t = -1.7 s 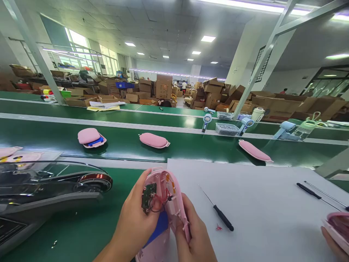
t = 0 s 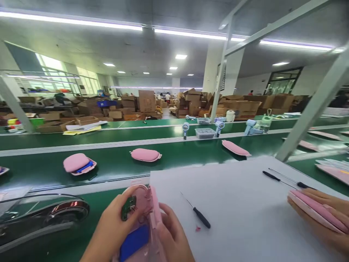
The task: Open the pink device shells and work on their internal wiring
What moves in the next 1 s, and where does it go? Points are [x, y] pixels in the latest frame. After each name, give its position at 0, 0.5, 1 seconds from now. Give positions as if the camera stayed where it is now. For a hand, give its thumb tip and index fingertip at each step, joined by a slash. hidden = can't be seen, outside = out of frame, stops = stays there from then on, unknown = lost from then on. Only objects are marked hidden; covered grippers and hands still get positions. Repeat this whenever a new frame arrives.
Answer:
pink device shell with circuit board and blue battery: [143, 226] [146, 230] [144, 237]
right hand: [157, 224]/[154, 209] [158, 229]/[157, 209] [151, 243]/[153, 209]

